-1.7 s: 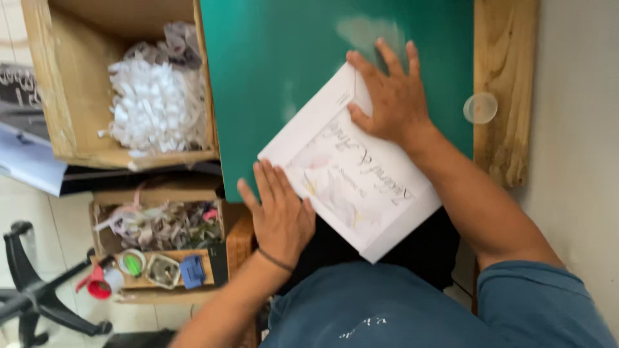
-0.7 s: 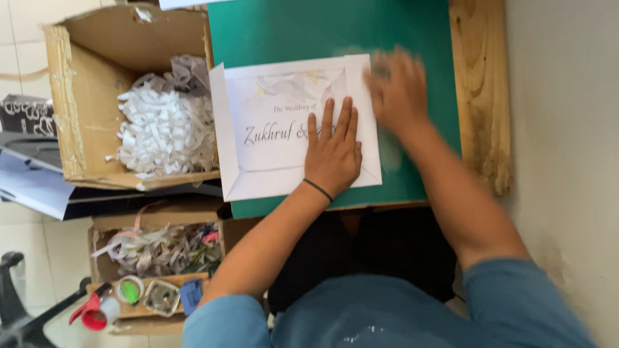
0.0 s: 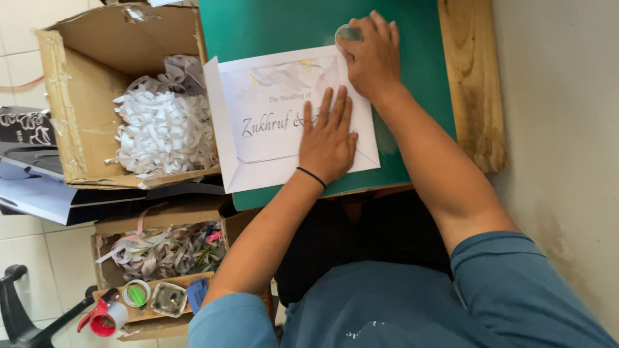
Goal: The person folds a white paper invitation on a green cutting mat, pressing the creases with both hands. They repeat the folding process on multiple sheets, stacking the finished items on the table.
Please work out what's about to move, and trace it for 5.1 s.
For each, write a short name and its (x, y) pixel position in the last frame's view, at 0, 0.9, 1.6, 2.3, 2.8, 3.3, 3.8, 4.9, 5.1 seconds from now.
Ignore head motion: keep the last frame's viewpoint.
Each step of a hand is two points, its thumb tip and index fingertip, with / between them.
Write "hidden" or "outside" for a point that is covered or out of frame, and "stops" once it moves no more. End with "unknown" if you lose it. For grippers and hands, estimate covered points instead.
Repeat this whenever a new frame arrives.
white printed wedding paper bag: (292, 119) outside hidden hidden hidden hidden hidden hidden hidden
small round clear plastic lid: (349, 38) (411, 90) (413, 89) (371, 129) (402, 167) (395, 161) (377, 141) (383, 149) (375, 140)
left hand: (355, 136)/(347, 99) outside (397, 22)/(378, 39) (372, 148)/(375, 110) (403, 180)/(414, 154) (395, 174)/(405, 147) (386, 156)/(380, 130) (392, 160)/(384, 132) (384, 153)/(373, 124)
right hand: (340, 41)/(336, 33) (398, 104)/(393, 91) (398, 106)/(397, 91) (374, 133)/(371, 124) (363, 131)/(362, 115) (364, 132)/(360, 110) (370, 131)/(366, 107) (369, 131)/(366, 111) (366, 137)/(365, 112)

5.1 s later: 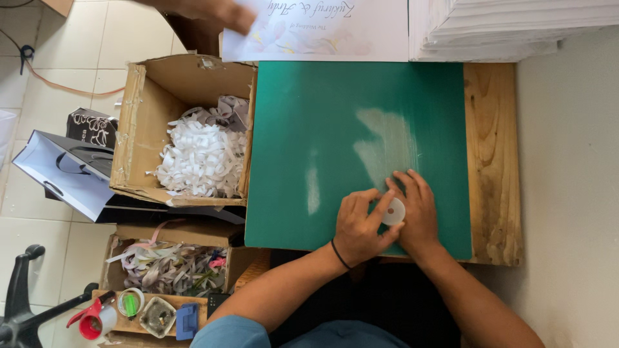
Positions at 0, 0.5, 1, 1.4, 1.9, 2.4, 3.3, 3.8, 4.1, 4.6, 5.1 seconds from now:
small round clear plastic lid: (392, 211) (392, 214) (396, 221) (394, 222) (390, 211) (396, 220) (396, 223) (396, 226) (399, 229) (406, 228) (392, 215)
left hand: (400, 223)/(394, 194) (405, 225)/(393, 196) (407, 233)/(402, 207) (407, 233)/(400, 206) (396, 219)/(395, 195) (407, 232)/(403, 206) (411, 240)/(403, 210) (409, 235)/(404, 211) (413, 242)/(408, 214) (415, 244)/(408, 214) (399, 225)/(401, 203)

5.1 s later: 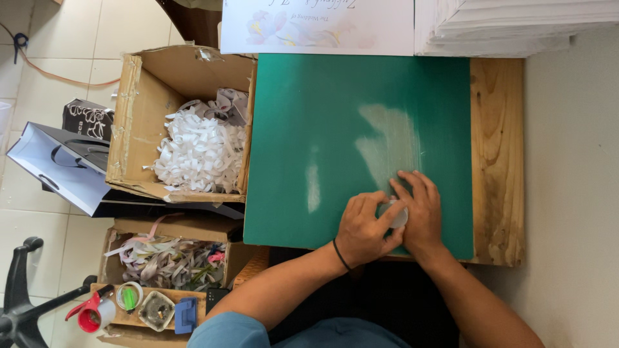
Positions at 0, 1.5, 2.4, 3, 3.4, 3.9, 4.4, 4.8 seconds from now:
small round clear plastic lid: (394, 214) (408, 228) (391, 207) (395, 191) (462, 153) stops
left hand: (400, 223)/(402, 201) (415, 245)/(415, 212) (392, 216)/(389, 184) (450, 282)/(461, 270) outside outside (398, 252)/(403, 238) (342, 139)/(346, 129)
right hand: (393, 197)/(392, 180) (390, 198)/(392, 181) (381, 210)/(395, 183) (381, 201)/(395, 174) (447, 157)/(481, 126) (477, 132)/(490, 113) unknown

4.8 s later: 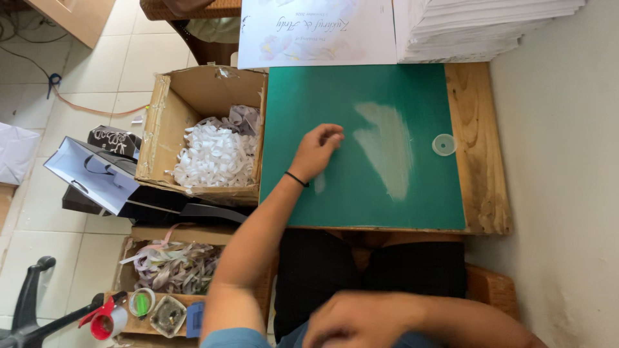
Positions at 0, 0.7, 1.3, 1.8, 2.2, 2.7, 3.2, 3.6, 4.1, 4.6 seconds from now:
small round clear plastic lid: (444, 145) (430, 166) (388, 192) (389, 192) (382, 197) stops
left hand: (341, 139)/(344, 132) (354, 173)/(355, 164) (381, 204)/(382, 194) (383, 205)/(382, 181) (383, 210)/(379, 187) stops
right hand: (332, 343)/(321, 340) (421, 176)/(425, 169) (385, 206)/(390, 190) (380, 212)/(388, 182) (379, 214)/(382, 186) (382, 210)/(382, 183) (383, 210)/(384, 183) stops

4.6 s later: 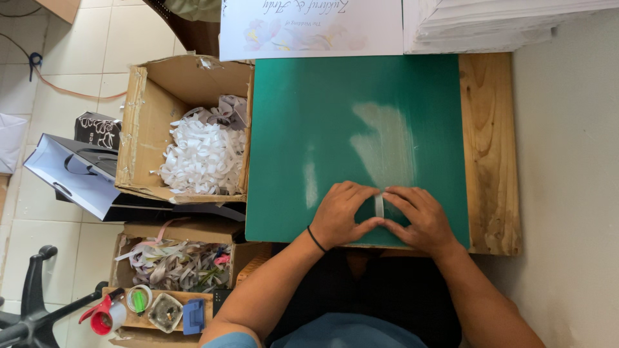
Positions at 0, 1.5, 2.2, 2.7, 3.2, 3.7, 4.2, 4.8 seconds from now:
small round clear plastic lid: (379, 206) (456, 171) (461, 173) stops
white printed wedding paper bag: (311, 23) (311, 23) (305, 51) (313, 209) (323, 219) (352, 257) (344, 236) (355, 225)
left hand: (384, 221)/(377, 192) (374, 210)/(375, 192) (328, 100)/(327, 87) (351, 211)/(354, 196) (332, 160)/(321, 125) (359, 189)/(346, 150) (354, 203)/(371, 159) (361, 199)/(365, 164)
right hand: (380, 219)/(385, 196) (442, 177)/(451, 174) (447, 171)/(464, 156) (378, 208)/(377, 170) (386, 211)/(376, 185) (376, 181)/(378, 167) (387, 216)/(374, 209) (397, 195)/(381, 182)

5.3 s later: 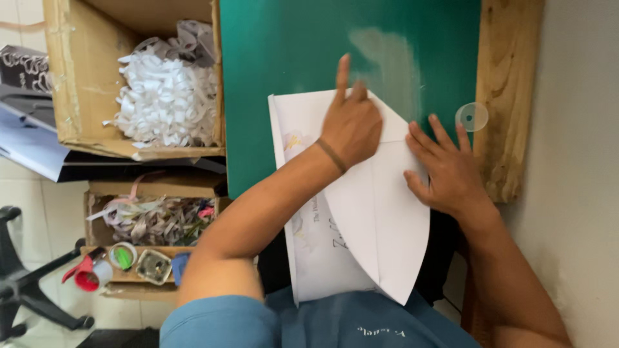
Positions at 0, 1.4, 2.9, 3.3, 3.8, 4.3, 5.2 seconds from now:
white printed wedding paper bag: (350, 196) (354, 155) (368, 189) (369, 187) (369, 189) (371, 189) (345, 128)
left hand: (371, 118)/(362, 108) (248, 258)/(230, 237) (327, 152)/(344, 105) (339, 150)/(346, 108) (346, 123)/(343, 104) (290, 182)/(290, 150) (335, 147)/(279, 103)
right hand: (397, 166)/(398, 123) (360, 84)/(349, 90) (375, 153)/(360, 138) (377, 143)/(360, 128) (378, 171)/(376, 126) (366, 141)/(357, 104) (413, 103)/(407, 89)

